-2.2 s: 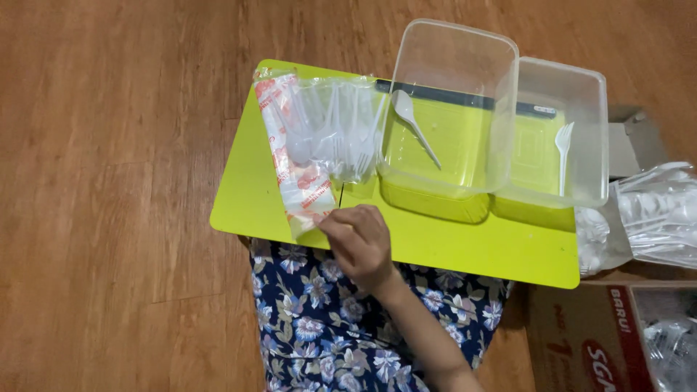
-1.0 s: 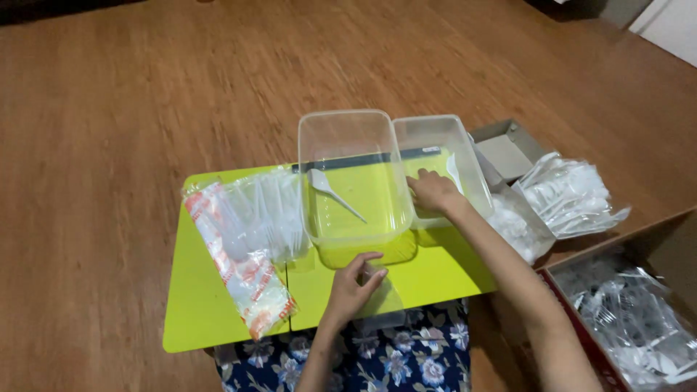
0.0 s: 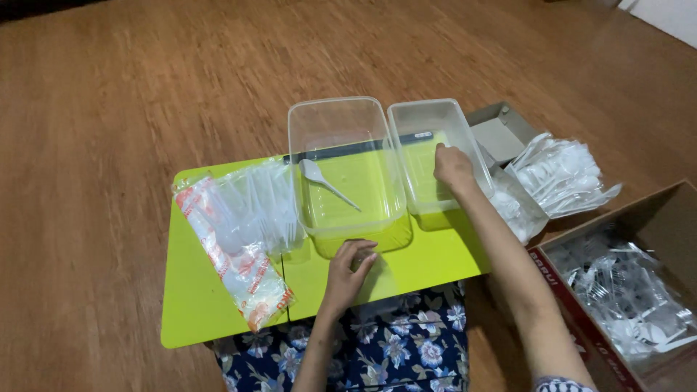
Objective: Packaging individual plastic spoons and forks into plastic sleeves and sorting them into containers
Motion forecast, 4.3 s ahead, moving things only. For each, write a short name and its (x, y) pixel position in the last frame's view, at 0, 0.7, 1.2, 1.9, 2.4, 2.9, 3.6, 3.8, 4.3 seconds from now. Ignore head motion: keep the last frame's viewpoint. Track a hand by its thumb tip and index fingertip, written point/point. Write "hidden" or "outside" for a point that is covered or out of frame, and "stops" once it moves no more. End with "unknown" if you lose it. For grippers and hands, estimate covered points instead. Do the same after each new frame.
white plastic fork: hidden (444, 203) (427, 234) (416, 238) (398, 257) (389, 273) stops
clear plastic sleeve: (374, 289) (375, 299) (376, 300) (373, 306) (374, 301) (371, 307) stops
left hand: (376, 257)/(377, 245) (380, 260)/(382, 250) (390, 266)/(384, 263) (394, 274)/(387, 272) (387, 265)/(383, 257) (383, 262)/(381, 253) stops
right hand: (442, 165)/(443, 153) (445, 197)/(457, 184) (428, 225)/(435, 222) (411, 232)/(419, 228) (404, 236)/(407, 222) (394, 232)/(396, 222) (341, 210)/(342, 203) (334, 207)/(337, 199) (326, 191)/(333, 165)

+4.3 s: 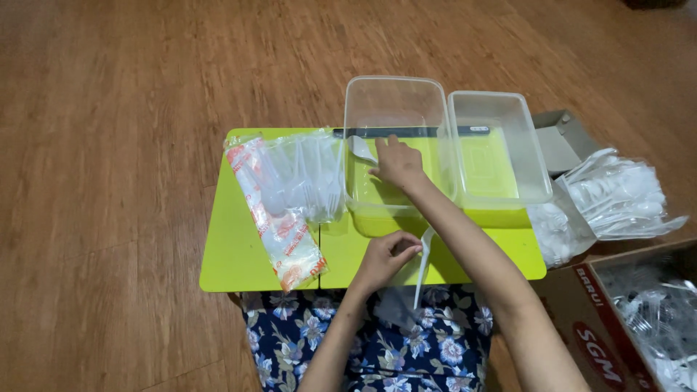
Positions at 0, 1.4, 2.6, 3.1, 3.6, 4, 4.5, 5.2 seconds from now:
white plastic fork: (423, 267) (420, 285) (415, 298) (419, 306) (416, 303) (418, 301) (407, 300) (409, 302)
white plastic spoon: (371, 159) (473, 238) (440, 237) (433, 235) (437, 243) (415, 258) (412, 261) (398, 277)
clear plastic sleeve: (400, 296) (403, 300) (401, 304) (404, 312) (402, 313) (402, 311) (391, 309) (399, 309)
left hand: (420, 250)/(422, 242) (424, 259)/(427, 256) (423, 262)/(417, 246) (419, 263)/(421, 240) (425, 269)/(426, 248) (423, 267)/(418, 232) (422, 264)/(418, 234) (417, 258)/(415, 233)
right hand: (370, 174)/(381, 149) (451, 238)/(460, 235) (421, 253)/(446, 230) (419, 249)/(430, 233) (446, 239)/(478, 220) (435, 244)/(439, 231) (434, 242)/(436, 230) (416, 246)/(417, 237)

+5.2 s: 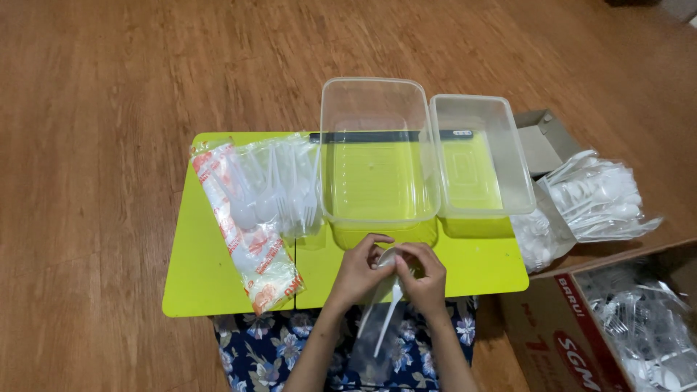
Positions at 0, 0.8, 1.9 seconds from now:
white plastic spoon: (377, 290) (378, 318) hidden
left hand: (397, 269)/(394, 242) (384, 295)/(384, 272) (255, 204)/(260, 188)
right hand: (396, 256)/(397, 246) (413, 251)/(402, 243) (370, 263)/(365, 258)

